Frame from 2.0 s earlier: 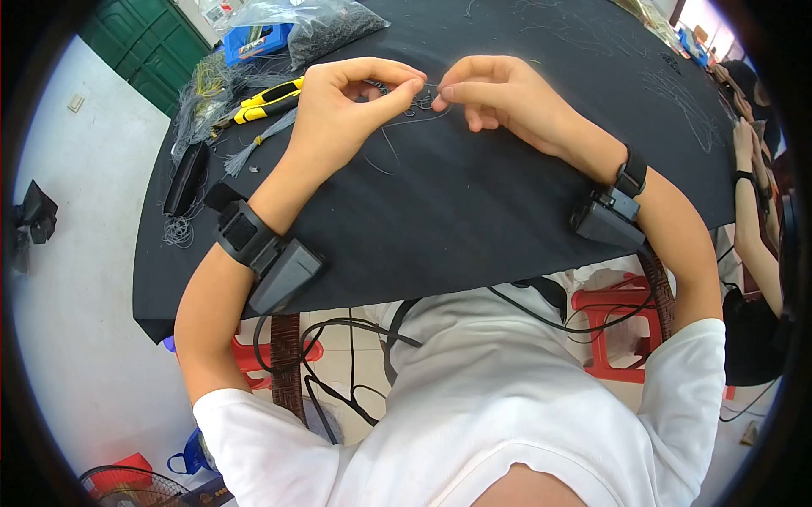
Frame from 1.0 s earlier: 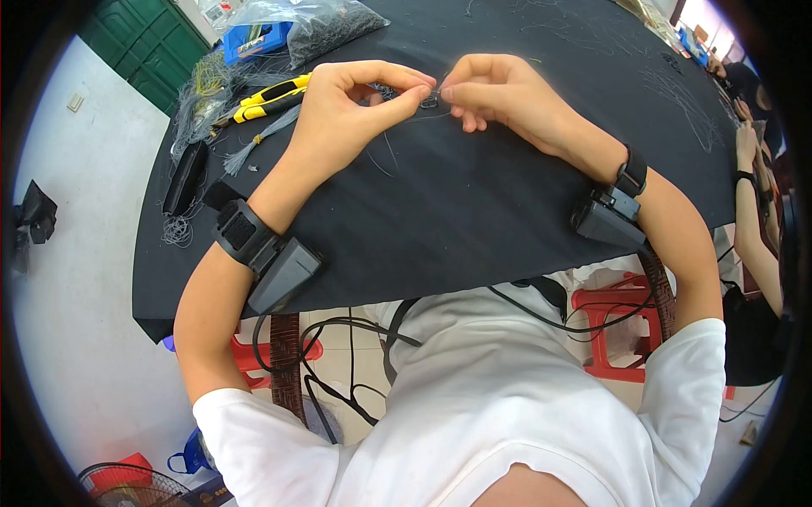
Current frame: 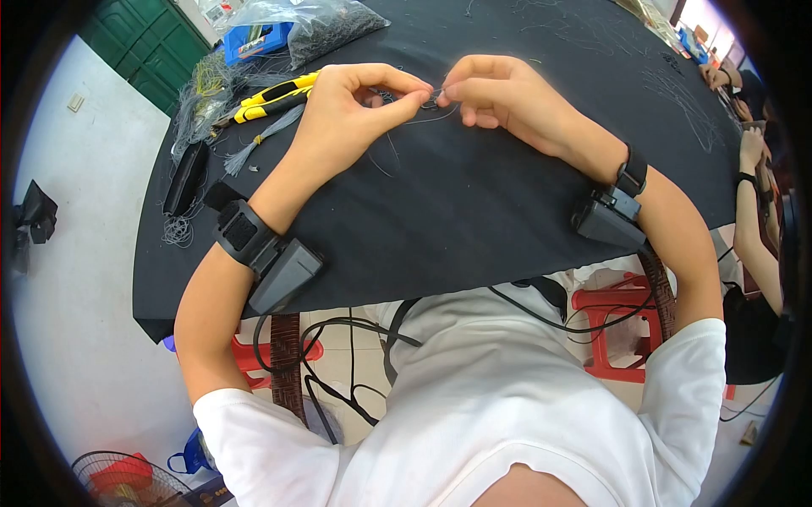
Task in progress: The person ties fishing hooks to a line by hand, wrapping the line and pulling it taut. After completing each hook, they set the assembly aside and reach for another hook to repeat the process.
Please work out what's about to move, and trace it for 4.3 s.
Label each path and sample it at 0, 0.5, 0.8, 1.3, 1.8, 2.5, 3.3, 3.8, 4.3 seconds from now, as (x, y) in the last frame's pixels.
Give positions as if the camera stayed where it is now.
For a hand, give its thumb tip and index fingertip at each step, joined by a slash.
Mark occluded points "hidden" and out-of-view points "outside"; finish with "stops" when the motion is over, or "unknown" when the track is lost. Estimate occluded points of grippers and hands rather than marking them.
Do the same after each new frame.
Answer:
right hand: (452, 88)/(447, 93) (447, 93)/(446, 97) (443, 120)/(441, 119) (443, 128)/(443, 127) (445, 104)/(443, 104) (451, 90)/(446, 96) (455, 81)/(451, 91) (464, 69)/(462, 76) (461, 77)/(459, 85)

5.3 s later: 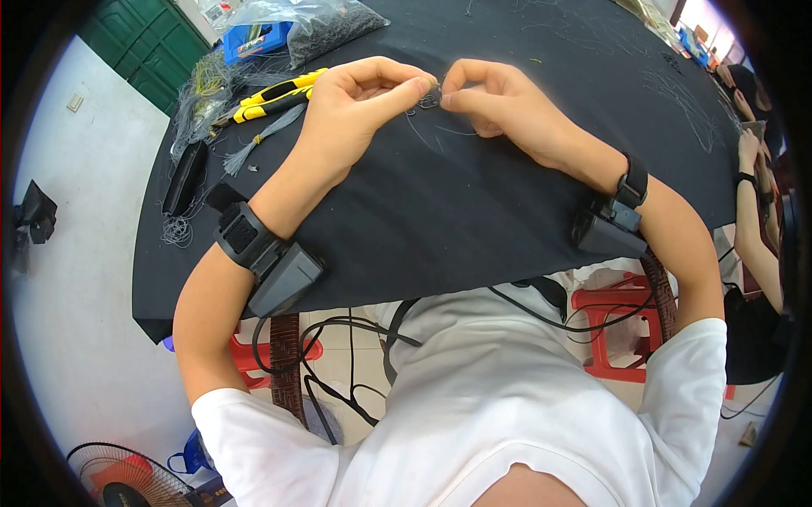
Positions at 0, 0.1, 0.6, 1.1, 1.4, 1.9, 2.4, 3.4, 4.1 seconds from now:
gray fishing line with hook: (438, 91) (433, 86) (430, 84) (432, 81) (432, 85) (426, 76) (445, 75) (427, 69) (444, 73)
left hand: (423, 84)/(429, 80) (415, 77)/(421, 73) (416, 72)/(424, 69) (410, 67)/(422, 65) (417, 71)/(426, 70) (406, 67)/(406, 65) (430, 64)/(440, 64) (400, 64)/(403, 60) (420, 75)/(429, 70)
right hand: (443, 102)/(451, 108) (444, 107)/(453, 112) (438, 110)/(447, 111) (438, 104)/(441, 106) (434, 120)/(436, 117) (449, 100)/(453, 95) (436, 112)/(444, 116) (452, 76)/(453, 81) (462, 62)/(461, 67)

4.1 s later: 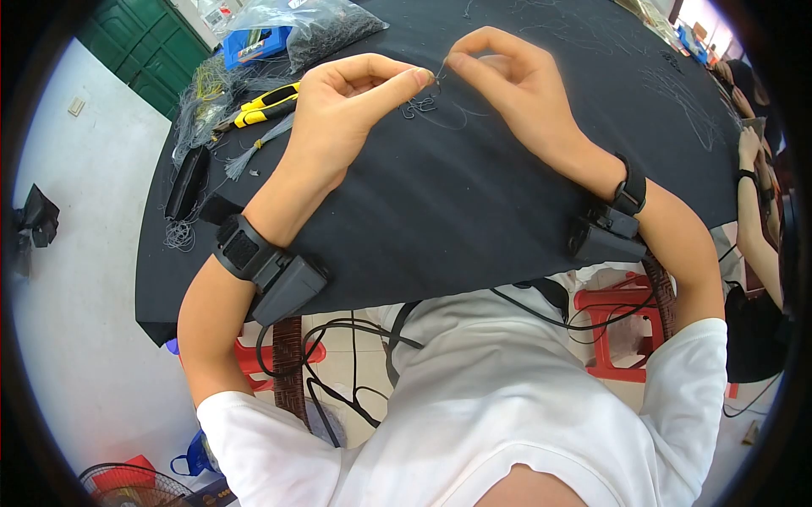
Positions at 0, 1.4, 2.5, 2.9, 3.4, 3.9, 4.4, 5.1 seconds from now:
gray fishing line with hook: (440, 76) (459, 88) (456, 95) (426, 110) (459, 107) (427, 128) (462, 114) (470, 119)
left hand: (417, 78)/(425, 73) (431, 88)/(442, 78) (437, 91)/(445, 82) (429, 86)/(433, 83) (439, 102)/(446, 95) (436, 95)/(437, 92) (442, 105)/(448, 99) (459, 120)/(463, 115)
right hand: (458, 65)/(457, 70) (467, 70)/(471, 73) (467, 90)/(476, 94) (448, 130)/(454, 117) (462, 90)/(479, 96) (449, 131)/(447, 118) (463, 89)/(478, 94) (473, 72)/(477, 63)

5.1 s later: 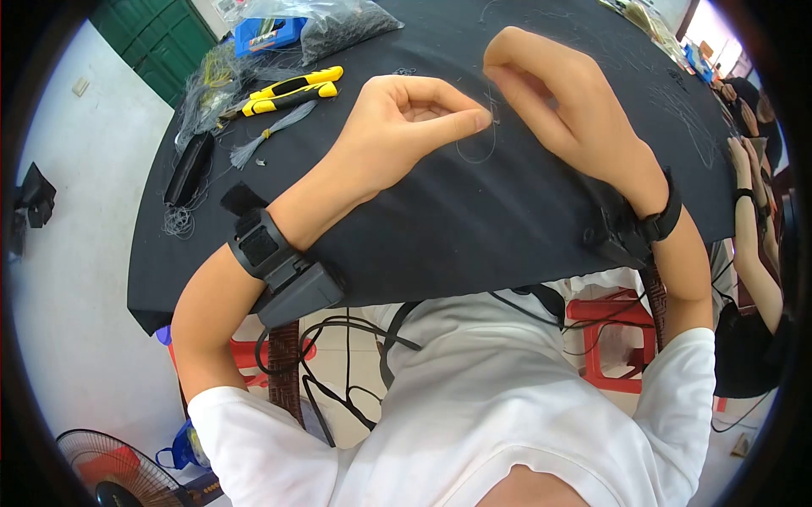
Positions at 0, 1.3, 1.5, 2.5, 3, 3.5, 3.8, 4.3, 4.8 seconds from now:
gray fishing line with hook: (491, 122) (487, 114) (484, 115) (456, 113) (450, 118) (460, 112) (462, 108) (463, 121) (463, 134)
left hand: (479, 122)/(482, 118) (461, 121)/(461, 116) (458, 117)/(458, 112) (444, 84)/(443, 82) stops
right hand: (500, 76)/(504, 68) (493, 88)/(490, 102) (494, 93)/(488, 105) (465, 120)/(468, 127) (457, 145)/(464, 162) (483, 80)/(475, 75) (467, 119)/(475, 117) (473, 116)/(478, 117) (462, 116)/(463, 123)

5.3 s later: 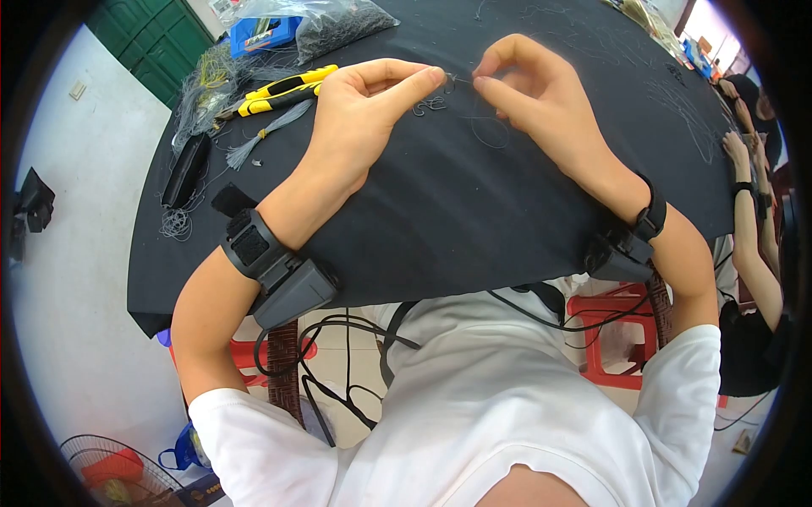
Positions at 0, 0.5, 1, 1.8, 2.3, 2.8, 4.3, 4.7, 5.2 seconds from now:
gray fishing line with hook: (469, 101) (461, 94) (460, 101) (449, 87) (480, 104) (452, 89) (487, 105) (483, 109) (445, 125)
right hand: (483, 79)/(485, 77) (474, 92)/(471, 88) (473, 94)/(472, 85) (465, 112)/(466, 111) (486, 76)/(482, 64) (462, 123)/(468, 121) (498, 70)/(503, 66) (479, 102)/(486, 106) (454, 169)/(460, 170)

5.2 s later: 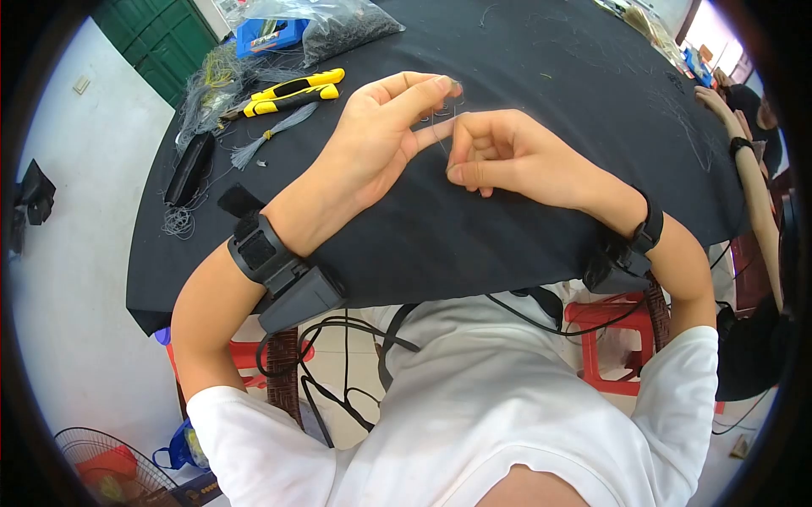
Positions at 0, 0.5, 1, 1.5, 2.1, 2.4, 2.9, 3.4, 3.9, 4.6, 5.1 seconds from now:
gray fishing line with hook: (450, 133) (439, 91) (460, 102) (430, 107) (374, 108) (372, 105) (433, 88) (463, 157) (464, 137) (624, 45) (662, 30)
left hand: (440, 80)/(453, 86) (424, 66)/(438, 71) (452, 97)/(452, 92) (396, 67)/(380, 58) (286, 46)/(274, 43) (272, 47)/(259, 47) (376, 39)/(380, 28) (431, 85)/(445, 72) (438, 86)/(446, 74) (420, 91)/(427, 88) (431, 84)/(426, 96)
right hand: (458, 177)/(464, 177) (473, 130)/(452, 123) (468, 116)/(457, 129) (464, 152)/(461, 170) (457, 185)/(460, 199) (457, 179)/(466, 196) (462, 133)/(469, 151) (488, 92)/(463, 82) (473, 94)/(464, 101) outside/(611, 2) outside

